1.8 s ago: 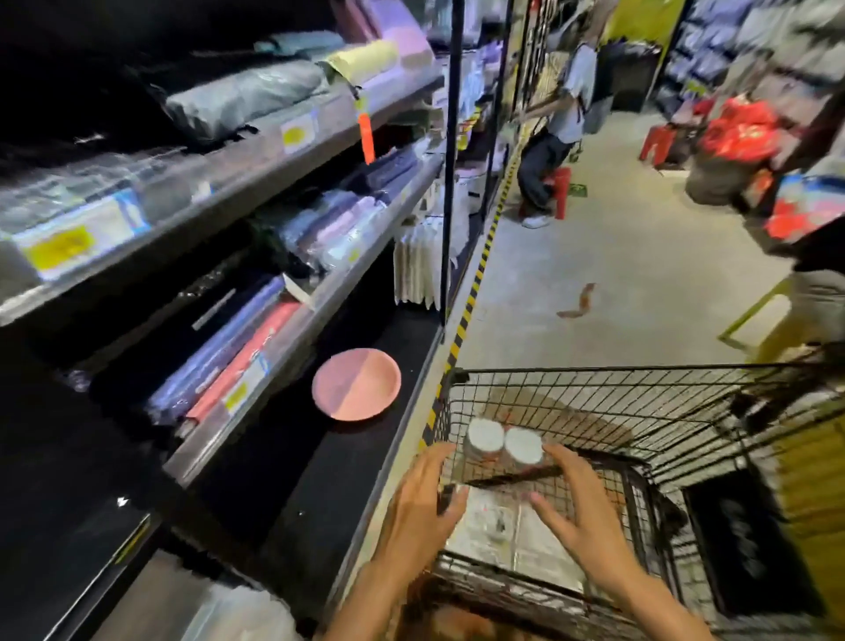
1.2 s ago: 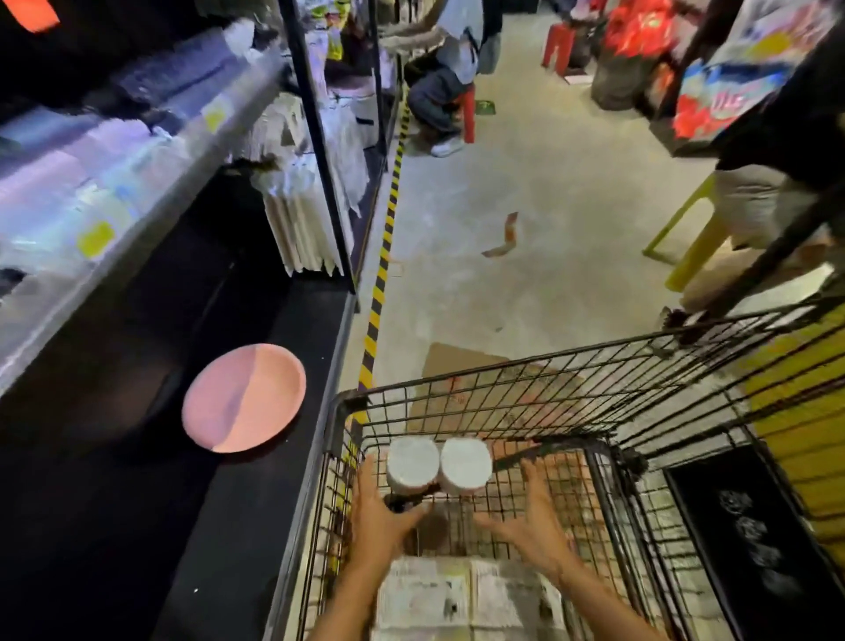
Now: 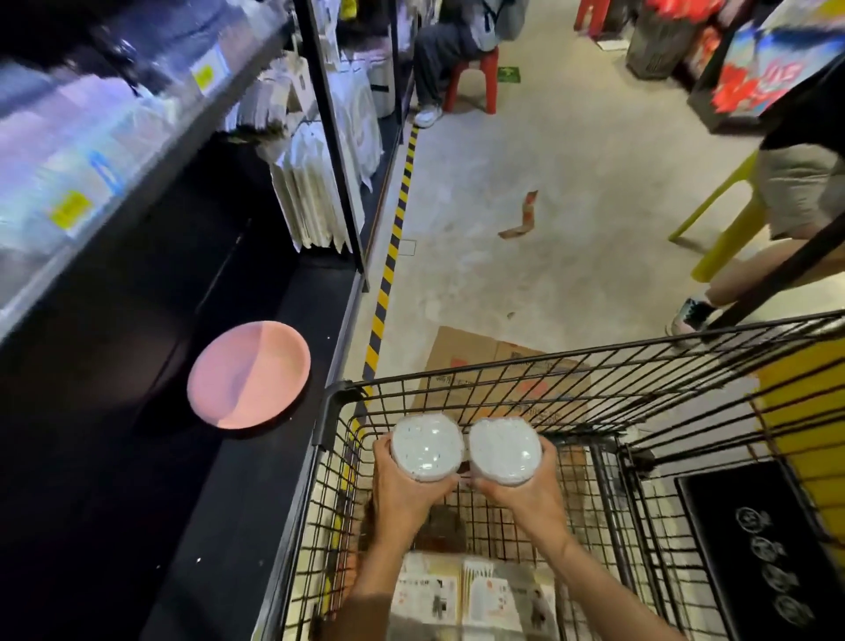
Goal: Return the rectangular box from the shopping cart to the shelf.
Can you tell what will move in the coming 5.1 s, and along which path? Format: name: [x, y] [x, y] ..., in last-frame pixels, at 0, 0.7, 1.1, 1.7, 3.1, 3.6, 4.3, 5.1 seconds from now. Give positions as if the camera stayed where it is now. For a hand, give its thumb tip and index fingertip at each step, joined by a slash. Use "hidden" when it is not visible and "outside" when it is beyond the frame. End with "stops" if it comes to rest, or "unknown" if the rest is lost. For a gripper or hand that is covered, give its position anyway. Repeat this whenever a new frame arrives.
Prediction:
round cotton swab tub with orange label: [426, 448] outside hidden hidden hidden hidden hidden hidden
round cotton swab tub with orange label: [504, 451] outside hidden hidden hidden hidden hidden hidden
left hand: [459, 484]/[401, 431] outside unknown
right hand: [469, 489]/[526, 431] outside/[125, 567] unknown

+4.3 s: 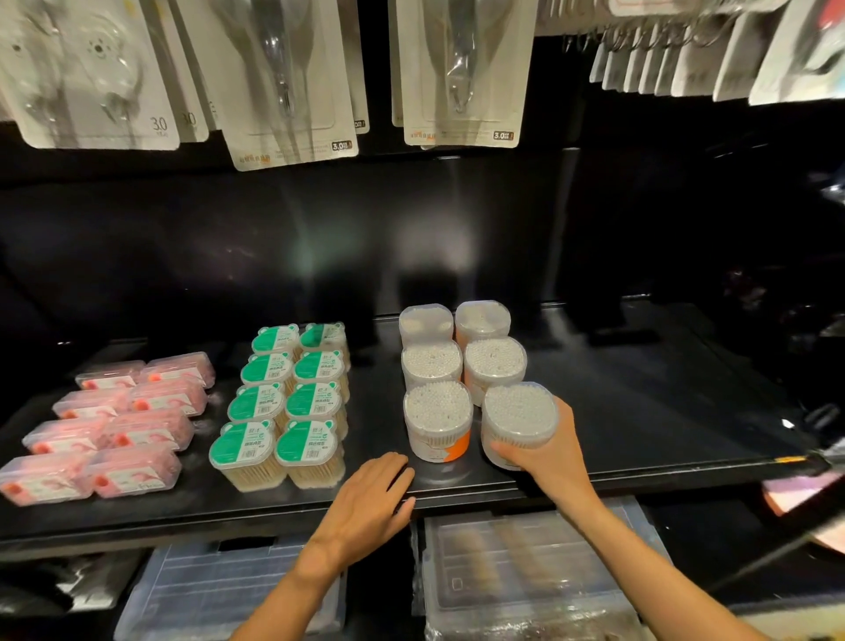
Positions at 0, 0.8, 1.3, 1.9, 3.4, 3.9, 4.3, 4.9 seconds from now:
left hand: [411, 501]/[408, 479] [411, 501]/[409, 479] [412, 501]/[408, 481] [729, 555]/[735, 515] outside outside outside outside
right hand: [491, 443]/[509, 399] [489, 449]/[525, 399] [506, 459]/[535, 409] outside outside outside outside outside

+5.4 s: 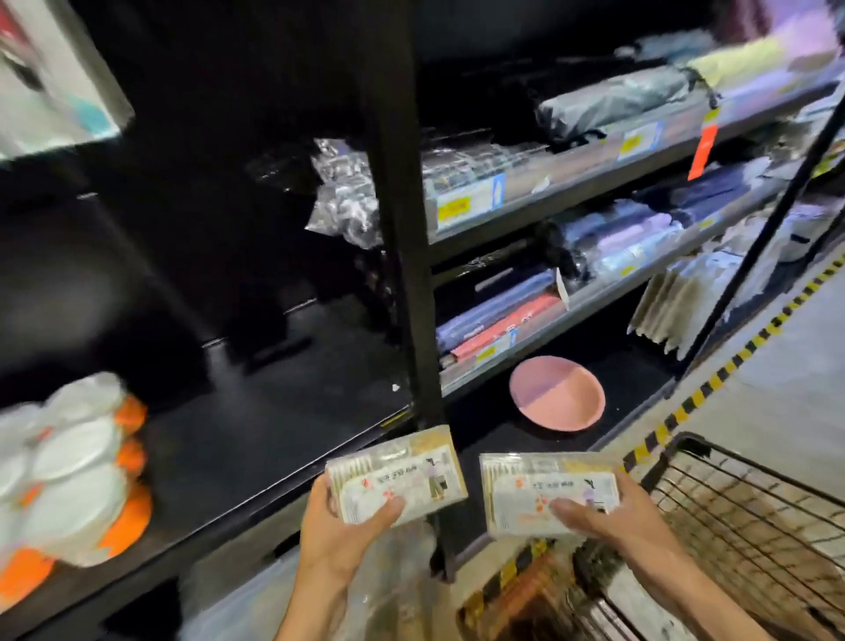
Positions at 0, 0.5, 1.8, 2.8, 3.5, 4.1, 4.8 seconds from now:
rectangular cotton swab box: [396, 478] [192, 469] [218, 380] stops
rectangular cotton swab box: [549, 493] [313, 471] [300, 363] [292, 353] [300, 347] [287, 335] [288, 337]
left hand: [402, 511]/[361, 473] [184, 495]/[144, 474] [203, 391]/[169, 385] [260, 426]/[252, 403] [266, 453]/[266, 429] [263, 448]/[267, 428] [258, 438]/[263, 416]
right hand: [553, 514]/[567, 469] [311, 487]/[340, 443] [301, 375]/[323, 345] [299, 371]/[314, 334] [312, 365]/[331, 337] [304, 349]/[307, 321] [305, 351]/[315, 320]

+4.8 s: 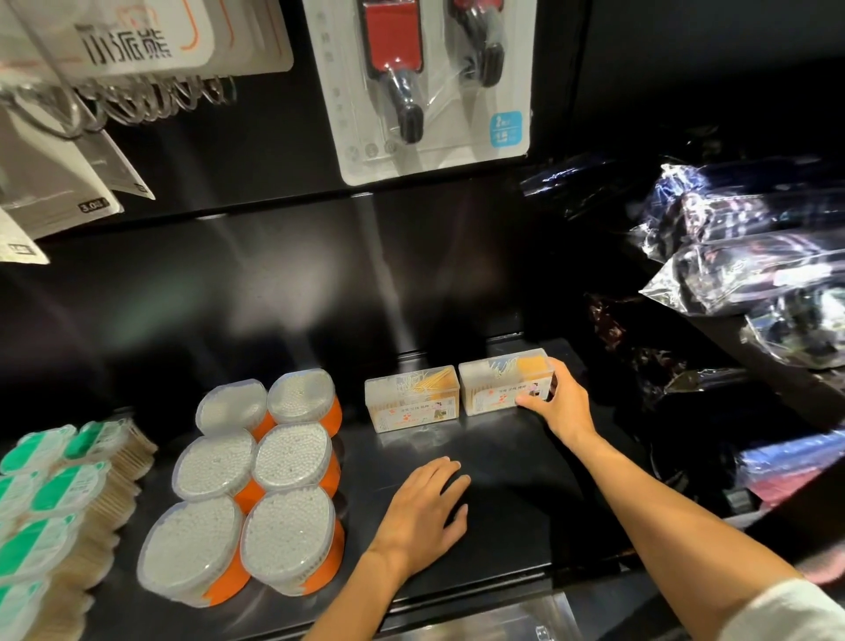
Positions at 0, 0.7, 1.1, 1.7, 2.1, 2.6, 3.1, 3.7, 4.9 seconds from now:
left hand: [467, 507]/[470, 476] outside/[611, 615] outside outside outside outside outside outside outside
right hand: [518, 403]/[535, 368] outside outside outside outside outside outside outside unknown

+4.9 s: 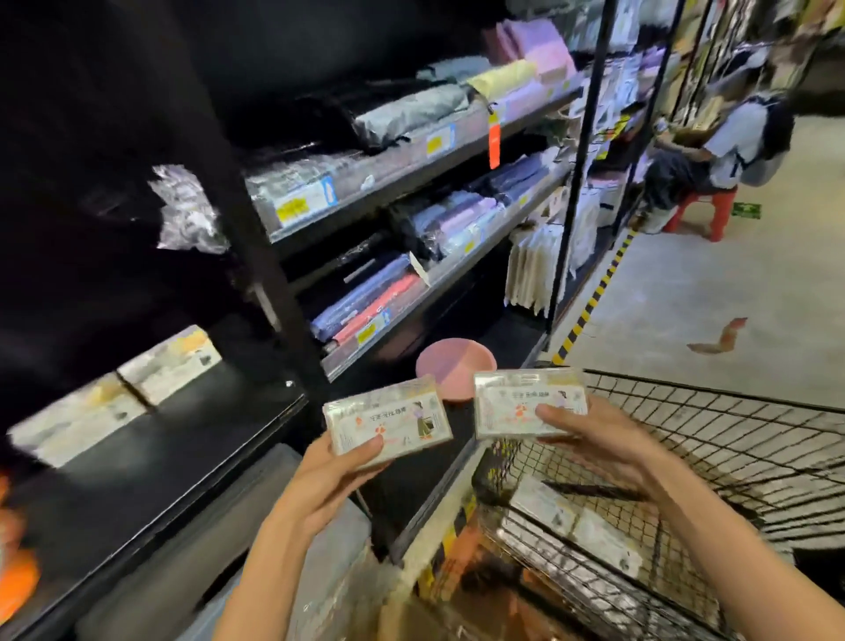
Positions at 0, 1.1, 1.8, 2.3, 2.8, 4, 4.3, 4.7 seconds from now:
rectangular cotton swab box: [387, 423] [81, 477] [85, 449] [79, 443] stops
rectangular cotton swab box: [531, 403] [177, 402] [194, 390] [202, 382] [204, 381] [198, 381] [193, 378] [186, 378]
left hand: [380, 448]/[376, 420] [102, 496]/[47, 491] [101, 465]/[60, 461] [83, 467]/[34, 458] [85, 475]/[32, 478] [177, 469]/[190, 460] [186, 477]/[187, 458] [185, 476]/[189, 457]
right hand: [540, 416]/[533, 395] [181, 409]/[180, 384] [197, 398]/[204, 373] [202, 388]/[219, 361] [207, 388]/[224, 360] [216, 392]/[226, 359] [211, 387]/[214, 356] [207, 386]/[209, 355]

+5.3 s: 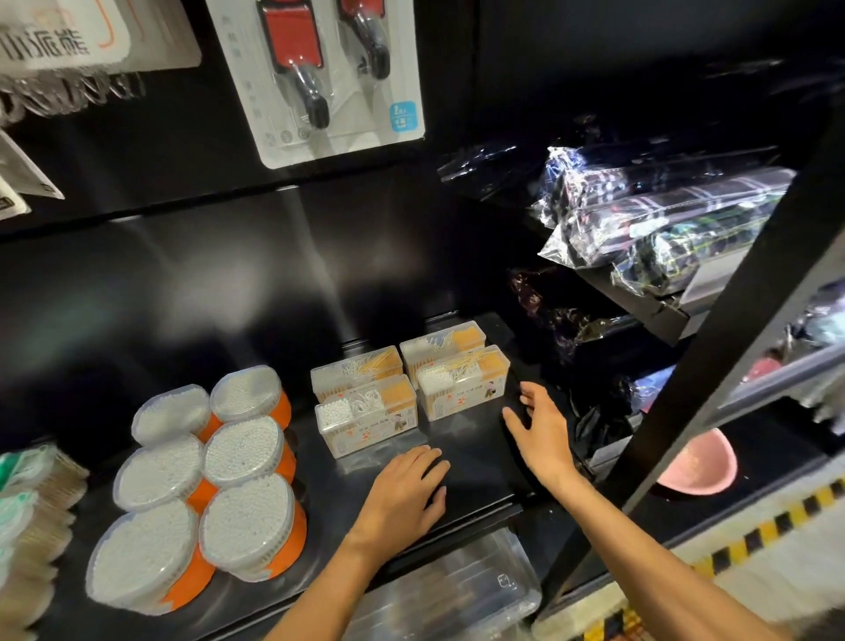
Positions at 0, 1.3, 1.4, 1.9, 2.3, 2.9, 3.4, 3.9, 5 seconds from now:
rectangular cotton swab box: hidden outside outside outside outside outside outside outside [439, 625]
rectangular cotton swab box: hidden outside outside outside outside outside outside outside [686, 623]
left hand: [443, 500]/[449, 474] outside outside outside outside outside outside outside [440, 639]/[394, 566]
right hand: [504, 411]/[520, 385] outside outside outside outside outside outside outside outside/[676, 554]

